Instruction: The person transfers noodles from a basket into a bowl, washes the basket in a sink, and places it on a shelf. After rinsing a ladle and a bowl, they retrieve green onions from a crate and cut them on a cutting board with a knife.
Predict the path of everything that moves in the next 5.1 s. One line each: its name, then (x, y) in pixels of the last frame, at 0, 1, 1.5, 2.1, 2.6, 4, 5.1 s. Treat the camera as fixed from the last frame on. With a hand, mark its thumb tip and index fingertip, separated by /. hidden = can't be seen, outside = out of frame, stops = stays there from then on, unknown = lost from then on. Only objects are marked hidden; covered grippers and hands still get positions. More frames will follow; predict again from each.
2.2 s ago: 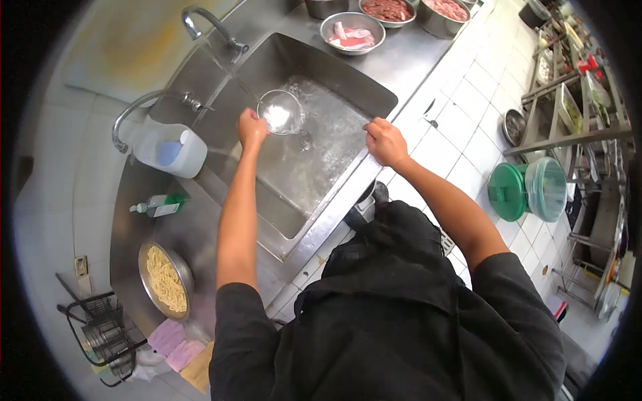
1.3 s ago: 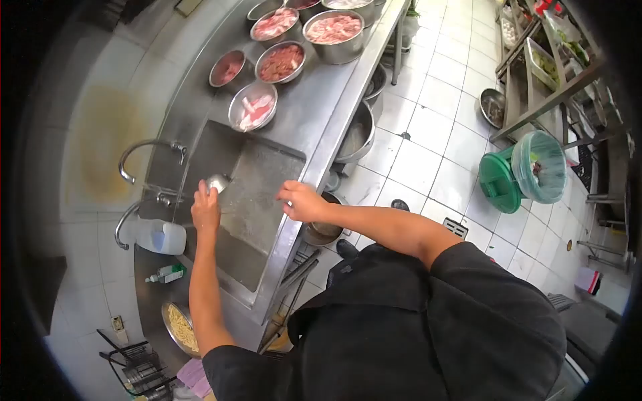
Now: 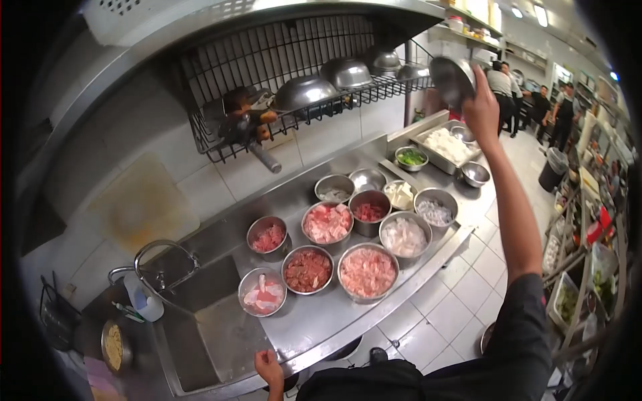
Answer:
small steel bowl: (451, 82) (379, 59) (377, 62) (382, 62) (388, 62) hidden hidden
left hand: (270, 348)/(269, 350) (265, 349)/(264, 355) (265, 348)/(264, 354) (265, 349)/(263, 354) (267, 349)/(262, 352) outside (102, 337)/(101, 335)
right hand: (472, 94)/(473, 67) (383, 65)/(370, 44) (380, 63)/(369, 52) (388, 41)/(386, 36) (415, 65)/(412, 58) (178, 284)/(177, 287) (221, 325)/(225, 321)

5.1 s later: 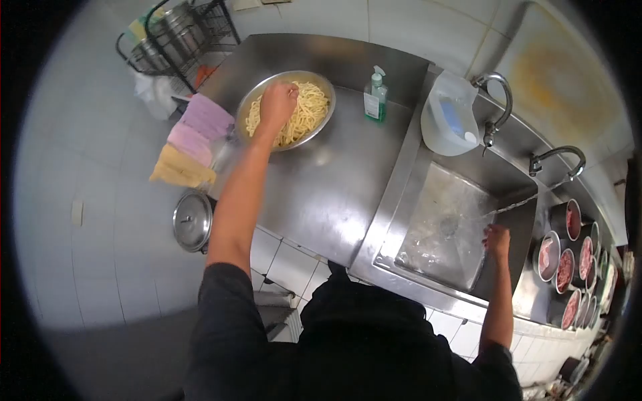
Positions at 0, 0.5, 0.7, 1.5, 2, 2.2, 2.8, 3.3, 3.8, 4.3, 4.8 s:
large steel bowl of noodles: (287, 110) (287, 110) (287, 110) (287, 110) (287, 112) (287, 114) (303, 163) (338, 215) (465, 303) (516, 337) (538, 386)
left hand: (295, 89)/(294, 85) (302, 89)/(302, 85) (303, 85)/(302, 81) (425, 183)/(443, 156) (254, 127)/(253, 126) (238, 123)/(236, 125) (270, 137)/(272, 138) (318, 183)/(318, 182) (427, 256)/(422, 251) (516, 290)/(510, 284) (555, 348)/(558, 346)
right hand: (487, 225)/(488, 223) (441, 236)/(446, 229) (431, 235)/(436, 229) (417, 232)/(419, 228) (335, 118)/(344, 124) (320, 118)/(332, 119) (344, 190)/(364, 182) (416, 277)/(426, 262) (491, 338)/(497, 330) (519, 365)/(519, 360) outside

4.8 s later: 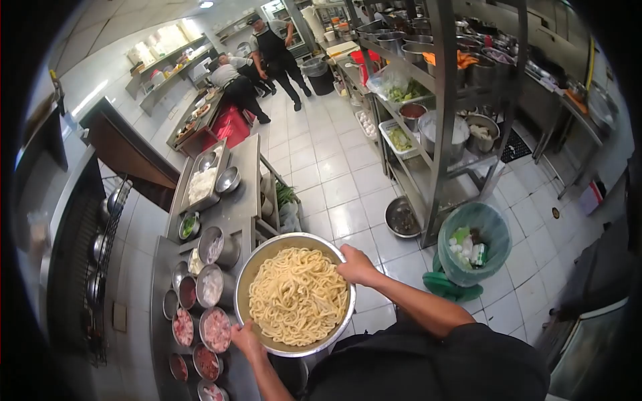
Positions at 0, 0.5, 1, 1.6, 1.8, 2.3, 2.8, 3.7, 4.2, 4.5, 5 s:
large steel bowl of noodles: (295, 295) (330, 202) (367, 171) (401, 165) (410, 171) (419, 173) (425, 167) stops
left hand: (249, 317)/(244, 321) (288, 212)/(285, 215) (340, 163)/(335, 166) (391, 149)/(390, 148) (408, 152)/(407, 151) (421, 155)/(420, 151) (379, 177)/(378, 180) (315, 163)/(316, 164) (292, 164)/(291, 165) (289, 178)/(289, 180) (293, 141)/(294, 143)
right hand: (339, 261)/(339, 254) (373, 210)/(373, 206) (397, 198)/(401, 193) (421, 200)/(427, 199) (424, 201)/(432, 201) (431, 199)/(438, 202) (423, 199)/(424, 199) (390, 228)/(394, 229) (383, 171)/(383, 173) (367, 136)/(365, 138) (364, 138)/(364, 141)

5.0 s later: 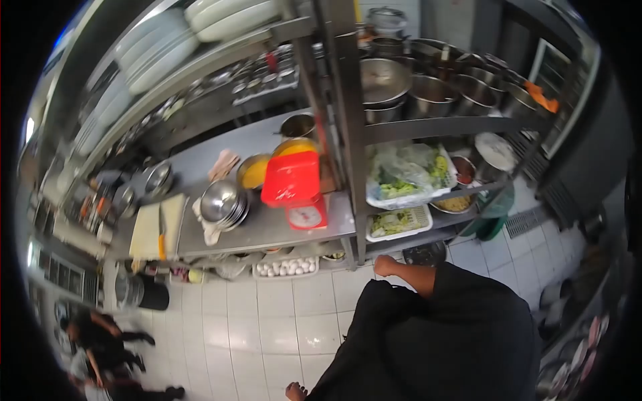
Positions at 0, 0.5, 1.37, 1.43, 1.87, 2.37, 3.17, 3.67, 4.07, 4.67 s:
left hand: (299, 381)/(300, 379) (317, 321)/(313, 319) (520, 119)/(523, 106) (518, 120)/(521, 108) (512, 124)/(514, 118) (518, 158)/(513, 157) (379, 379)/(380, 381) (297, 389)/(300, 393) outside outside
right hand: (380, 267)/(382, 270) (520, 124)/(523, 118) (522, 75)/(521, 70) (519, 79)/(519, 75) (516, 78)/(517, 76) (559, 128)/(549, 125) (372, 314)/(367, 316) (296, 323)/(296, 321) (261, 350)/(261, 349) outside

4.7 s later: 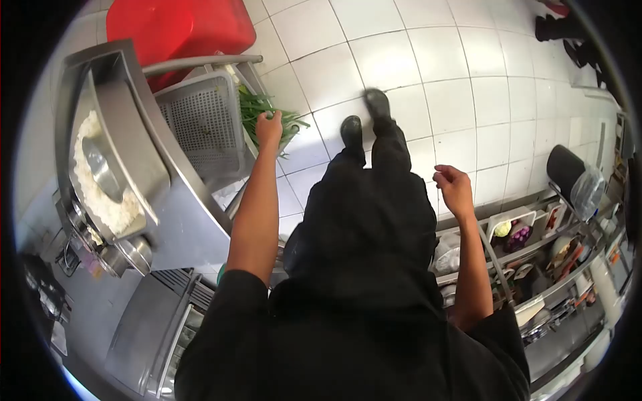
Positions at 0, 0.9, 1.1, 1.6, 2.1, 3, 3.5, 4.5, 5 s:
bunch of green onions: hidden (246, 116) (246, 123) (245, 130) (254, 119) (307, 89) (401, 39) (509, 339) (549, 362)
left hand: (279, 105)/(265, 109) (241, 104)/(218, 123) (244, 111)/(226, 130) (230, 128)/(228, 138) (263, 123)/(263, 125) (350, 117)/(322, 118) (365, 173)/(331, 167) (500, 342)/(493, 340) (541, 366)/(541, 364)
right hand: (436, 171)/(435, 165) (442, 126)/(442, 128) (443, 124)/(443, 127) (438, 122)/(438, 125) (366, 77)/(367, 76) (286, 72)/(285, 78) (363, 13)/(354, 16) (512, 335)/(501, 337) (507, 352)/(500, 354)

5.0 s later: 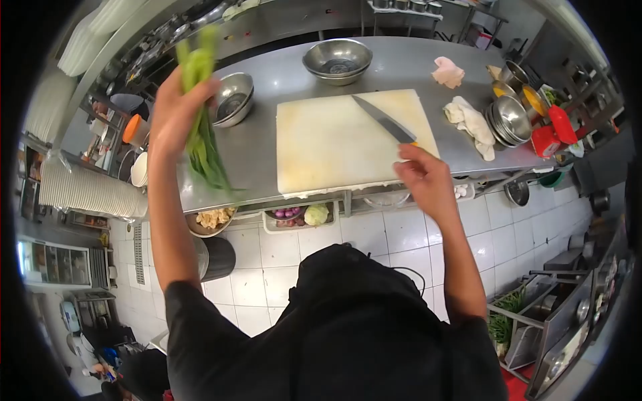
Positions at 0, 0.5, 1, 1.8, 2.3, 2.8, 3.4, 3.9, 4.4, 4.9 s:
bunch of green onions: (199, 115) (269, 142) (273, 141) (287, 136) stops
single green onion stalk: hidden hidden hidden (249, 84) (378, 128) (376, 127) (377, 128) (376, 127) (375, 127) (373, 121)
knife with orange handle: (393, 127) (393, 131) (392, 133) (433, 160) (453, 170) (430, 163) (432, 168) (421, 160) (450, 188) (447, 180)
left hand: (217, 79)/(213, 77) (323, 144)/(323, 120) (319, 146)/(313, 135) (248, 88)/(248, 77) (397, 143)/(401, 137) (395, 143)/(396, 138) (397, 144)/(397, 139) (397, 144)/(397, 139) (389, 141)/(389, 139) (395, 142)/(393, 135)
right hand: (397, 164)/(401, 147) (411, 160)/(412, 141) (411, 156)/(408, 137) (446, 169)/(442, 161) (470, 185)/(467, 160) (455, 182)/(448, 163) (455, 185)/(452, 172) (443, 177)/(441, 166) (474, 210)/(472, 201) (465, 198)/(465, 190)

